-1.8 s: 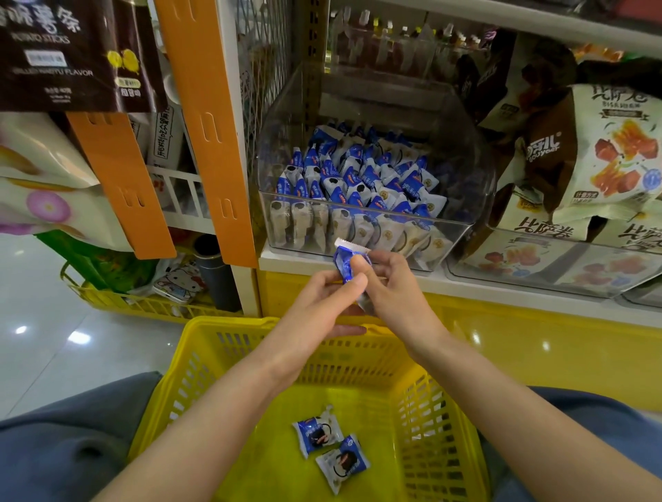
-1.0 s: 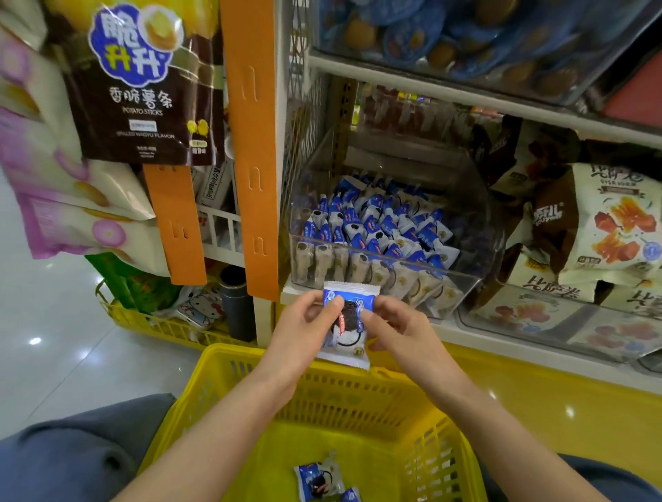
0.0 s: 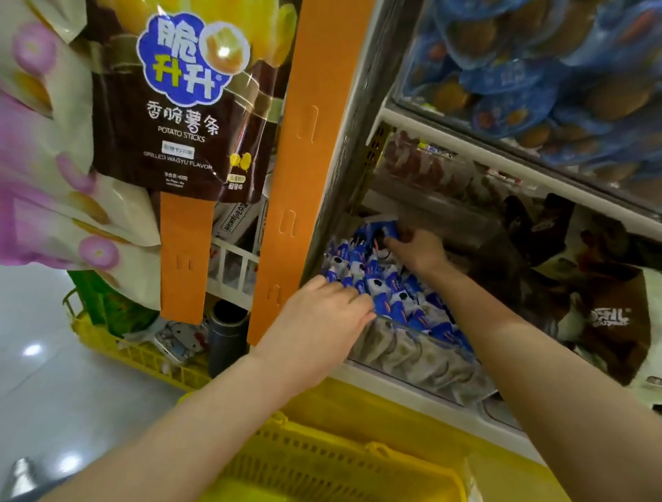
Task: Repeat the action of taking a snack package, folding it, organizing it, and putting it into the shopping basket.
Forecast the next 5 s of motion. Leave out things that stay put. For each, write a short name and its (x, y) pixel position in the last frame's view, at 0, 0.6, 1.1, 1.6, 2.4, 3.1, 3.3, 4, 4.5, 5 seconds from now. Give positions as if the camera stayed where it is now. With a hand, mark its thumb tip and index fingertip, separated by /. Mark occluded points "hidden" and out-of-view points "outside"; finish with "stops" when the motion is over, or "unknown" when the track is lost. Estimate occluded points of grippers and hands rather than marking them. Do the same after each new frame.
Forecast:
blue and white cookie packet: (379, 238) (365, 220) (362, 231) (365, 229) (365, 229) hidden hidden hidden hidden hidden
blue and white cookie packet: hidden hidden hidden hidden hidden (391, 315) (377, 361) (365, 420) (369, 429) (388, 388)
left hand: (376, 313)/(370, 316) (375, 314)/(369, 318) (376, 315)/(370, 320) (376, 315)/(371, 321) (375, 317)/(371, 319) (400, 307)/(391, 293) (404, 364)/(389, 328) (367, 393)/(377, 379) (376, 380)/(383, 384) (398, 411)/(381, 377)
right hand: (386, 234)/(393, 242) (369, 211)/(372, 215) (357, 239)/(372, 243) (386, 214)/(380, 228) (387, 249)/(393, 253) (426, 286)/(433, 292) (411, 327)/(398, 319) (374, 405)/(364, 385) (381, 395)/(375, 393) (420, 370)/(408, 374)

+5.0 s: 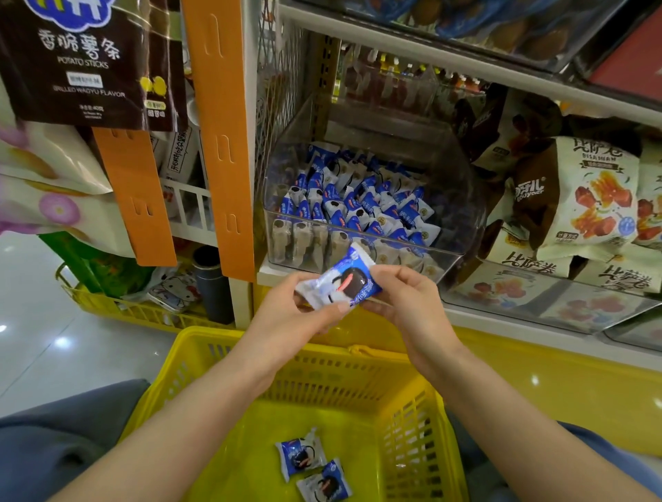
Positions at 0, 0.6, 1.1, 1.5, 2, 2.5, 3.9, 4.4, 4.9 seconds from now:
blue and white cookie packet: (341, 284) (334, 285) (335, 319) (339, 323) (333, 299) (328, 301) (333, 300) (349, 293) (332, 286)
left hand: (348, 298)/(334, 275) (309, 264)/(317, 275) (328, 279)/(334, 284) (328, 282)/(334, 288) (350, 299)/(342, 278) (338, 289)/(338, 279) (326, 282)/(329, 280) (329, 273)/(349, 284) (324, 266)/(328, 266)
right hand: (369, 266)/(359, 271) (330, 303)/(338, 279) (335, 285)/(333, 290) (337, 288)/(338, 290) (351, 273)/(338, 280) (336, 299)/(329, 282) (326, 296)/(345, 256) (328, 294)/(350, 254) (331, 298)/(335, 273)

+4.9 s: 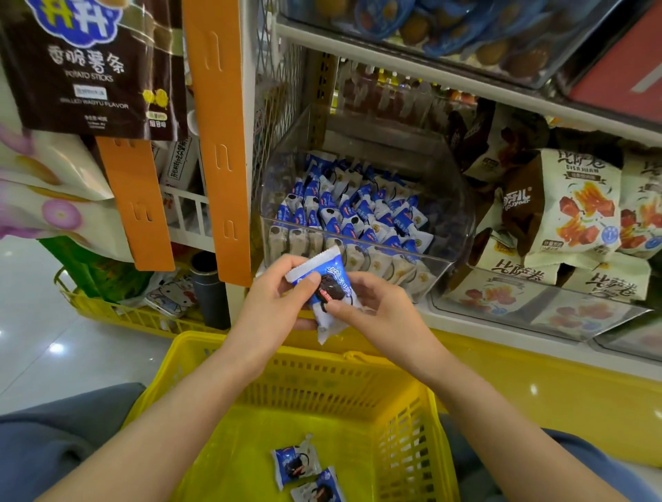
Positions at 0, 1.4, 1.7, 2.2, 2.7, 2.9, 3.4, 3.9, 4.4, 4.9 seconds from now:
blue and white cookie packet: (326, 291) (339, 173) (335, 172) hidden hidden hidden hidden hidden hidden hidden
blue and white cookie packet: hidden hidden hidden hidden (364, 164) (349, 165) (317, 312) (323, 328) (337, 300) (336, 338)
left hand: (317, 272)/(322, 272) (327, 226)/(323, 239) (327, 226)/(324, 237) (328, 225)/(325, 237) (326, 225)/(331, 225) (309, 204)/(309, 181) (319, 293)/(322, 276) (323, 283)/(333, 290) (310, 291)/(316, 291) (332, 298)/(336, 308)
right hand: (325, 303)/(328, 278) (333, 182)/(346, 180) (329, 172)/(337, 181) (353, 187)/(368, 193) (364, 152)/(368, 146) (354, 153)/(362, 140) (327, 284)/(321, 289) (330, 299)/(330, 296) (354, 305)/(354, 304) (332, 301)/(332, 305)

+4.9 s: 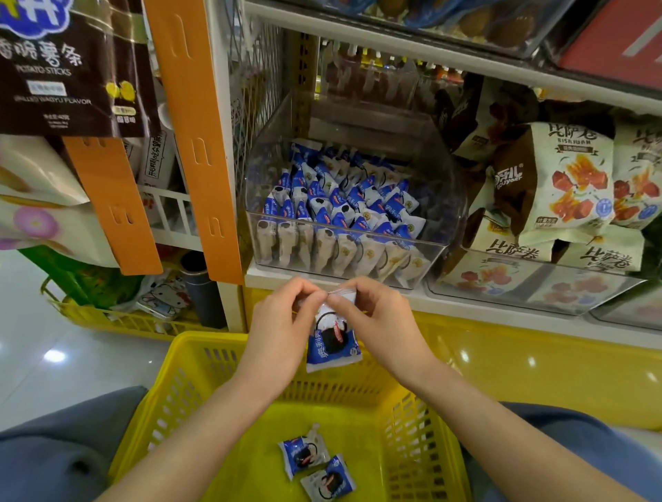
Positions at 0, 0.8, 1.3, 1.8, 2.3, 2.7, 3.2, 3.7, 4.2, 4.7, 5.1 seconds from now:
blue and white cookie packet: (332, 331) (337, 308) (317, 302) (327, 308) (312, 301) (311, 293) (314, 288) (329, 302) (339, 298) (318, 269) (367, 207)
left hand: (325, 290)/(330, 300) (356, 311)/(342, 287) (326, 279)/(334, 281) (321, 287)/(330, 294) (307, 280)/(303, 282) (306, 271)/(304, 267) (316, 279)/(303, 259) (323, 289)/(326, 290) (330, 273)/(357, 287) (309, 255)/(330, 249) (324, 219)/(322, 188)
right hand: (326, 293)/(327, 297) (353, 271)/(344, 289) (318, 298)/(315, 284) (337, 292)/(322, 285) (320, 305)/(317, 293) (307, 324)/(305, 292) (320, 296)/(321, 273) (334, 293)/(333, 258) (325, 289)/(345, 253) (332, 286)/(325, 272) (367, 213)/(362, 207)

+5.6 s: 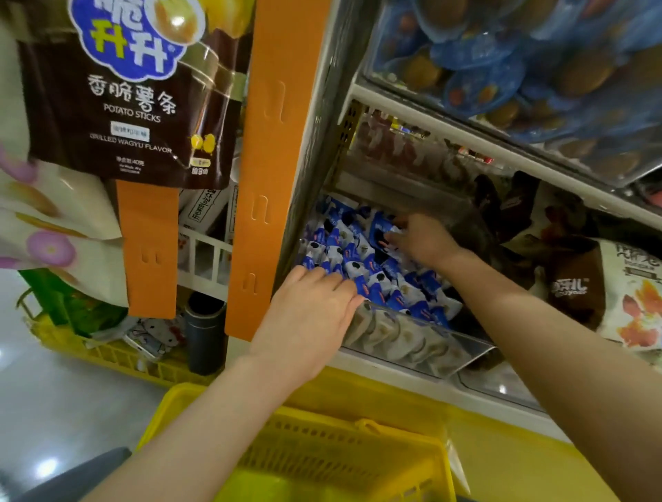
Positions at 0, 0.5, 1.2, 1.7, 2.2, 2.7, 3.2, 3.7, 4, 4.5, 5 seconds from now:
blue and white cookie packet: (385, 231) (370, 223) (371, 226) hidden hidden hidden hidden hidden hidden hidden hidden
blue and white cookie packet: hidden hidden hidden hidden hidden (400, 230) (395, 255) (363, 383) (354, 424) (363, 410) (363, 391)
left hand: (359, 292)/(348, 301) (359, 288)/(348, 300) (359, 286)/(349, 300) (359, 287)/(350, 300) (361, 288)/(350, 299) (359, 287)/(348, 302) (358, 282)/(358, 252) (355, 356)/(357, 371) (359, 371)/(366, 383) (382, 396)/(371, 385) (347, 355)/(356, 364)
right hand: (384, 229)/(393, 221) (367, 227)/(375, 227) (368, 246)/(376, 249) (388, 268)/(390, 261) (400, 248)/(400, 256) (386, 238)/(395, 244) (411, 225)/(413, 229) (369, 371)/(368, 358) (363, 381)/(357, 395) (383, 370)/(387, 379) (347, 427)/(356, 374)

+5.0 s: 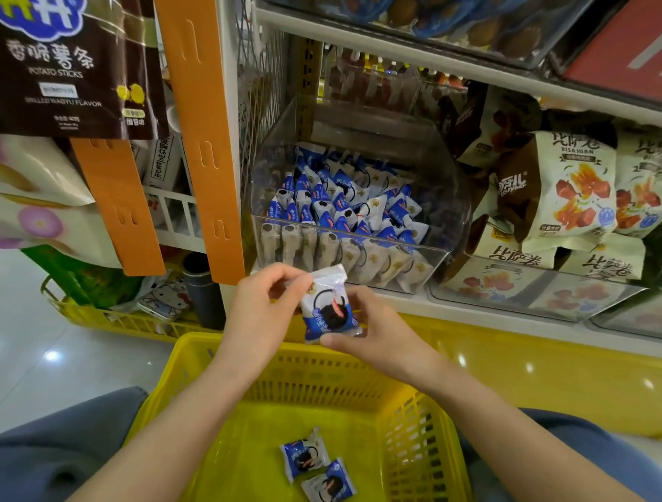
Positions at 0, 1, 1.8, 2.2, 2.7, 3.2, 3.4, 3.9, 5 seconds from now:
blue and white cookie packet: (328, 304) (336, 305) (323, 308) (318, 312) (306, 306) (324, 311) (338, 327) (333, 312) (383, 150)
left hand: (307, 275)/(315, 280) (355, 311)/(341, 289) (329, 296)/(329, 277) (330, 296)/(322, 276) (311, 291)/(301, 268) (332, 297)/(327, 260) (342, 306)/(348, 300) (316, 290)/(333, 306) (319, 221)/(322, 220)
right hand: (318, 336)/(326, 295) (356, 274)/(337, 290) (337, 306)/(329, 279) (333, 307)/(320, 284) (317, 307)/(320, 285) (334, 296)/(333, 281) (337, 298)/(339, 276) (319, 319)/(333, 269) (389, 147)/(394, 142)

